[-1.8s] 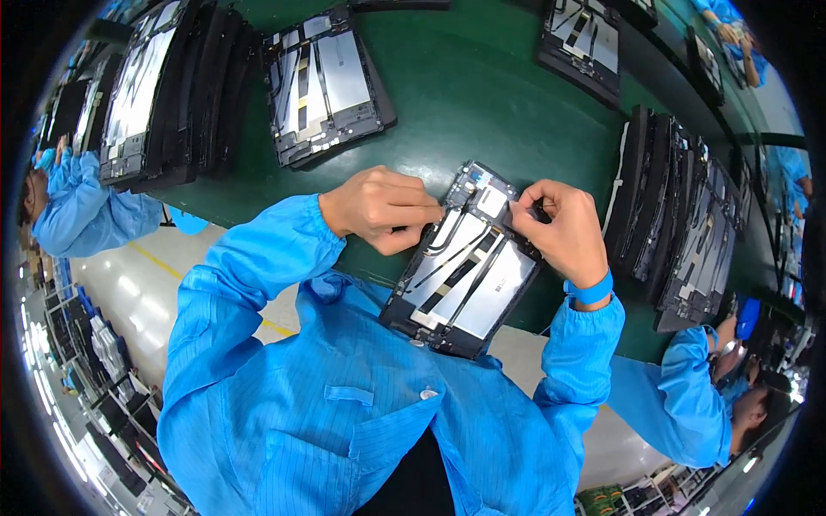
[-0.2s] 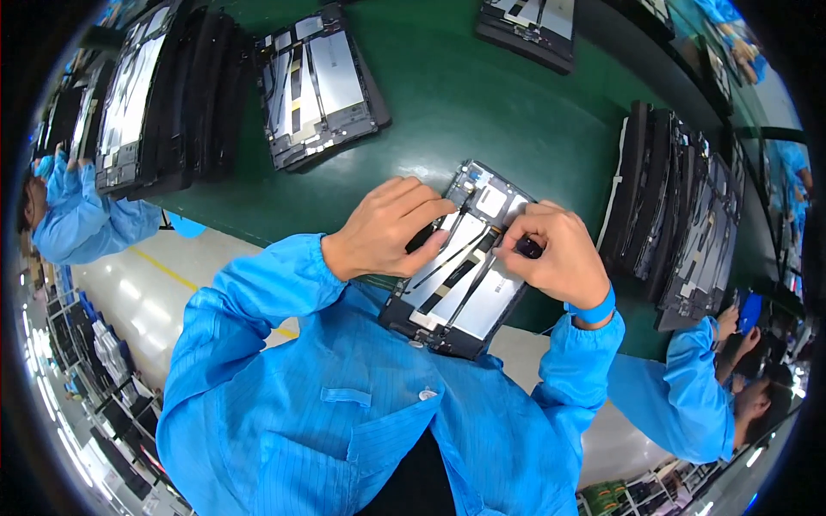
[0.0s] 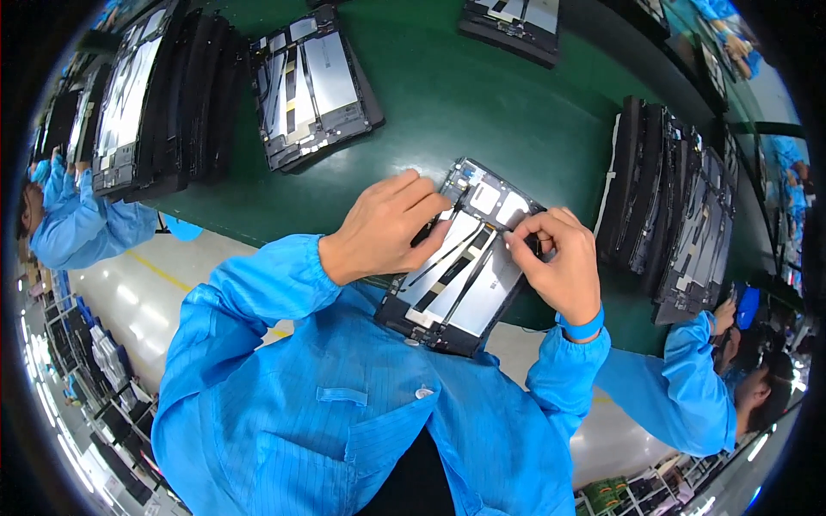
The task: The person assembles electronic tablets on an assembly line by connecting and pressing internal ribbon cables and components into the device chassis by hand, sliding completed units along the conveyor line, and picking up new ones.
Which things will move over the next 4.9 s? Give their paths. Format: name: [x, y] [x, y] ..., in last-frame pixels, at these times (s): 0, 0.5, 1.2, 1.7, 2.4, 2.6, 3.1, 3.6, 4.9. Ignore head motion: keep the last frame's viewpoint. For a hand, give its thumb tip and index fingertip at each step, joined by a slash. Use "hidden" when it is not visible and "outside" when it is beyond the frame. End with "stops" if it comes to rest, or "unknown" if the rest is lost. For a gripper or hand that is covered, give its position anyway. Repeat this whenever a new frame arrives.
left hand: [442, 231]/[445, 211] [479, 239]/[479, 177] [484, 287]/[509, 252] [487, 284]/[510, 251] [485, 270]/[508, 252] [486, 270]/[504, 253] [486, 270]/[505, 253] [488, 272]/[509, 254] [393, 280]/[404, 268]
right hand: [510, 248]/[520, 243] [530, 258]/[537, 266] [528, 263]/[537, 270] [529, 261]/[537, 268] [523, 226]/[528, 218] [520, 224]/[526, 217] [521, 252]/[534, 207] [520, 251]/[534, 206] [438, 250]/[443, 245]

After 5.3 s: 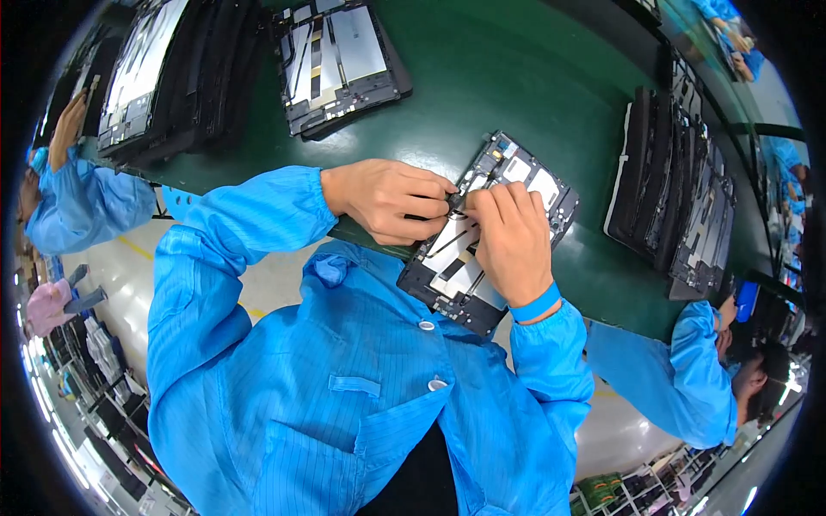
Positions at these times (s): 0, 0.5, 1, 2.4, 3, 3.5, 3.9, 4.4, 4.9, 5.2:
open tablet chassis with ribbon cables: [488, 235] [500, 233] [507, 245] [515, 241] [513, 239] [517, 236] [519, 231] [527, 153] outside outside
left hand: [423, 230]/[436, 221] [427, 222]/[439, 212] [430, 225]/[442, 213] [454, 182]/[475, 169] [452, 190]/[467, 177] [452, 177]/[473, 168] [450, 205]/[482, 174] [450, 239]/[481, 192] outside outside
right hand: [475, 217]/[478, 209] [479, 214]/[479, 202] [482, 206]/[482, 196] [492, 161]/[504, 143] [492, 162]/[505, 143] [491, 163]/[505, 144] [494, 168]/[510, 146] [528, 194]/[558, 169] [487, 67]/[498, 41] [473, 65]/[479, 38]

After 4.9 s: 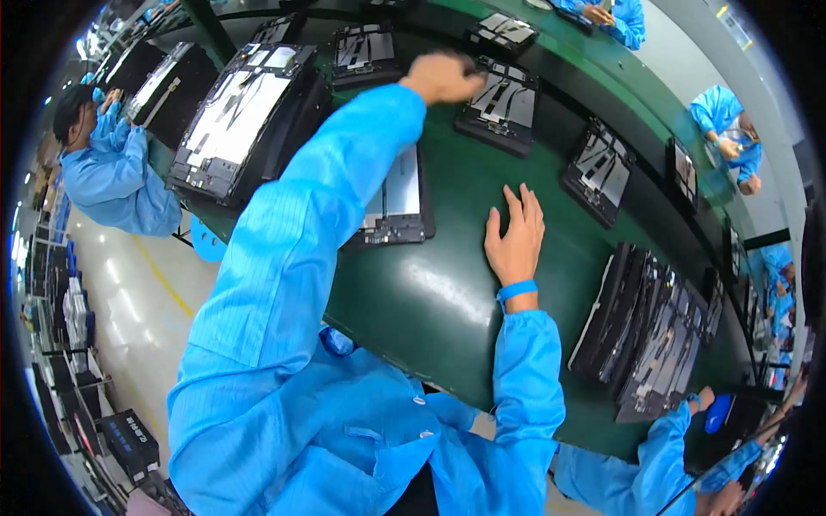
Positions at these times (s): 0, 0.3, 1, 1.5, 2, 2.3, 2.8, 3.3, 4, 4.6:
open tablet chassis with ribbon cables: [365, 54] [344, 47] [442, 37] [477, 331] [470, 333] [468, 328] [466, 328] [467, 330] [475, 329] [478, 338]
left hand: [486, 83]/[471, 70] [368, 52]/[344, 49] [402, 20]/[408, 24] [454, 335]/[452, 315] [447, 287]/[435, 285] [446, 291]/[433, 288] [446, 293]/[434, 289] [452, 286]/[439, 285] [450, 304]/[454, 286] [484, 309]/[488, 257]
right hand: [495, 212]/[508, 189] [483, 210]/[494, 185] [512, 226]/[519, 207] [523, 310]/[525, 284] [490, 267]/[496, 259] [492, 266]/[495, 264] [495, 272]/[500, 271] [493, 296]/[500, 291] [498, 308]/[503, 305] [519, 311]/[525, 311]

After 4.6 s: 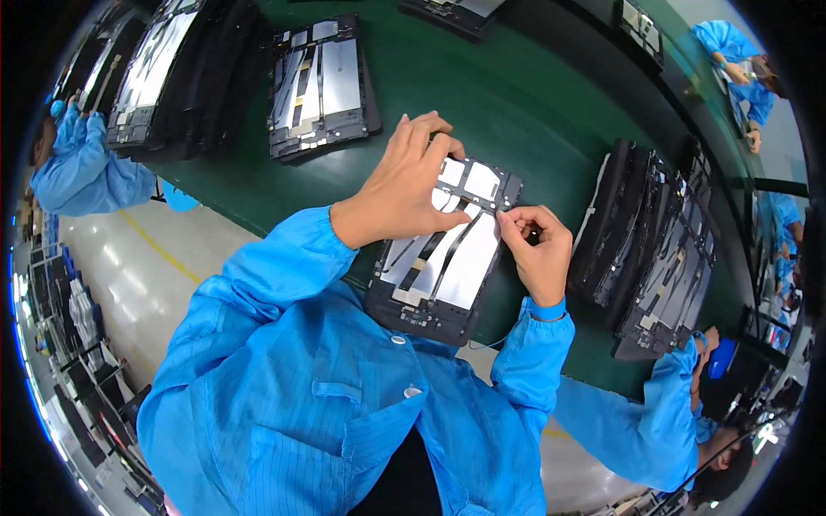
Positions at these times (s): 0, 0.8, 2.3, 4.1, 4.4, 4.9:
left hand: [456, 215]/[456, 153] [410, 200]/[432, 156] [435, 233]/[489, 217] [445, 223]/[488, 215] stops
right hand: [499, 219]/[507, 218] [509, 208]/[515, 210] [504, 224]/[512, 223] [498, 215]/[511, 173] stops

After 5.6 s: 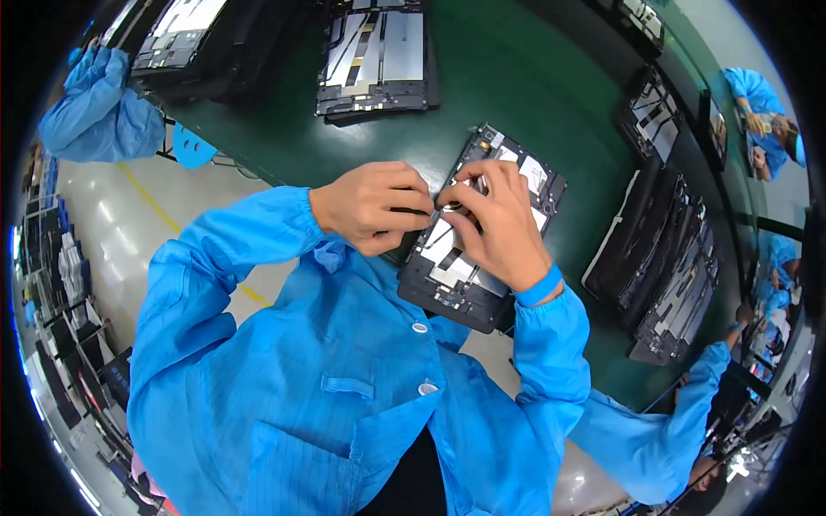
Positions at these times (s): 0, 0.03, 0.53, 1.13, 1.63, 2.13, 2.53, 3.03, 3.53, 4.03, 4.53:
left hand: [396, 222]/[426, 219] [396, 223]/[424, 219] [398, 227]/[427, 225] [409, 232]/[428, 225] [410, 224]/[428, 216] [409, 229]/[428, 220] [406, 226]/[426, 220] [411, 222]/[429, 216] [415, 210]/[433, 206] stops
right hand: [455, 215]/[453, 200] [453, 215]/[453, 203] [460, 217]/[456, 209] [464, 211]/[457, 200] [470, 191]/[473, 184] [468, 184]/[471, 178] [466, 186]/[473, 178] [464, 184]/[471, 176] [465, 182]/[472, 174] [463, 181]/[470, 174] [465, 175]/[474, 167]

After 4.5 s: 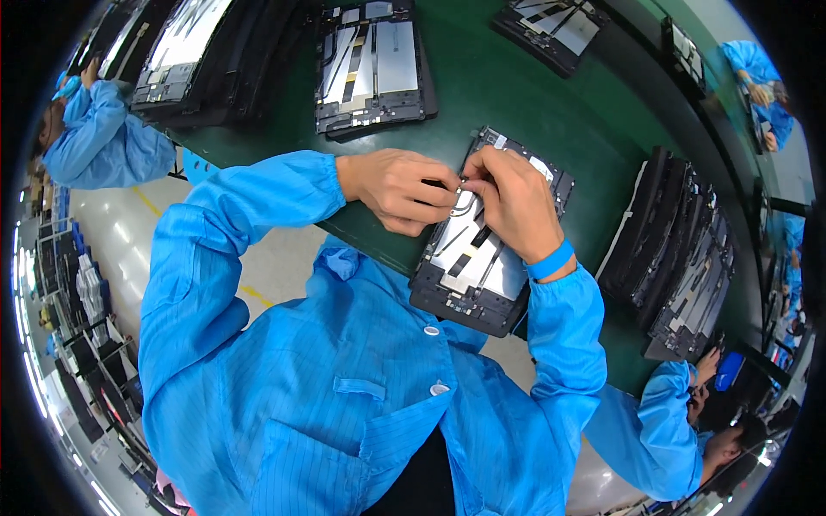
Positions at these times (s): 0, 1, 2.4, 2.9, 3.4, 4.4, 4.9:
open tablet chassis with ribbon cables: [490, 232] [490, 235] [518, 194] [592, 33] [574, 15] [560, 2] [560, 2]
open tablet chassis with ribbon cables: [550, 26] [550, 26] [550, 26] [550, 26] [550, 26] outside outside
left hand: [426, 216]/[443, 210] [439, 194]/[457, 186] [469, 263]/[509, 228] [536, 5]/outside outside unknown
right hand: [470, 183]/[477, 174] [479, 165]/[487, 150] [543, 140]/[561, 108] [560, 111]/[575, 97] [566, 127]/[569, 105] [418, 0]/[455, 13] outside

